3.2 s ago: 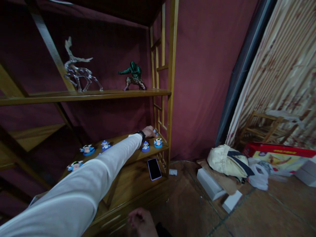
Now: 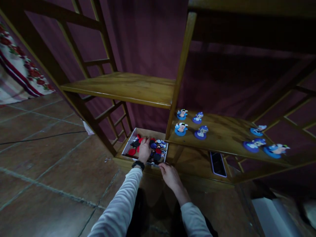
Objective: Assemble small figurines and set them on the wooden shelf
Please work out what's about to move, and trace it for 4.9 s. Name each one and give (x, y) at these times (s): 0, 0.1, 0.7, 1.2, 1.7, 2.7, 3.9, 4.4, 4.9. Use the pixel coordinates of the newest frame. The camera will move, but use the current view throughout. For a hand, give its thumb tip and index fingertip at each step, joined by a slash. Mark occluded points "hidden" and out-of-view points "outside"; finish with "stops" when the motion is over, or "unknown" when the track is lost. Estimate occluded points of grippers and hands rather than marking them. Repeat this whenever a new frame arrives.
round purple figurine base: (154, 145) (154, 145) (154, 145) (154, 150) (154, 157) (127, 146) (156, 164) (168, 193) (165, 197)
small white and purple cartoon figure: hidden hidden hidden hidden hidden hidden (168, 178) (174, 194) (171, 195)
left hand: (147, 147)/(149, 138) (148, 147)/(151, 141) (150, 144)/(153, 141) (153, 147)/(153, 144) (154, 159)/(154, 155) (129, 147)/(127, 145) (153, 162)/(157, 163) (166, 189)/(168, 190) (166, 193)/(167, 193)
right hand: (162, 168)/(157, 167) (162, 169)/(157, 168) (161, 170)/(157, 169) (159, 171)/(154, 169) (162, 163)/(159, 160) (148, 148)/(147, 148) (171, 183)/(172, 178) (175, 199)/(176, 190) (172, 201)/(173, 191)

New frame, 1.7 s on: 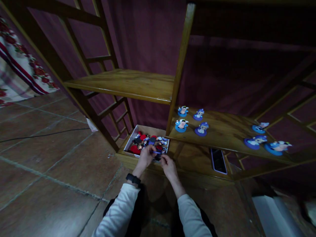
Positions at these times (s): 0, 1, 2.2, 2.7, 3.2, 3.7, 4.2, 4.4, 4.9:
round purple figurine base: (155, 153) (129, 142) (157, 160) (168, 188) (166, 191) (167, 191) stops
small white and purple cartoon figure: hidden hidden (168, 173) (174, 188) (172, 190) stops
left hand: (155, 155)/(155, 152) (131, 143)/(129, 141) (154, 158)/(158, 159) (166, 184)/(169, 184) (166, 187)/(167, 187) (167, 187)/(167, 187) (167, 185)/(167, 186) stops
right hand: (162, 159)/(160, 156) (150, 144)/(148, 145) (171, 178)/(173, 173) (175, 193)/(176, 184) (172, 195)/(174, 186) (173, 195)/(175, 186) (174, 194)/(176, 184) (174, 196)/(176, 186) (173, 196)/(175, 187)

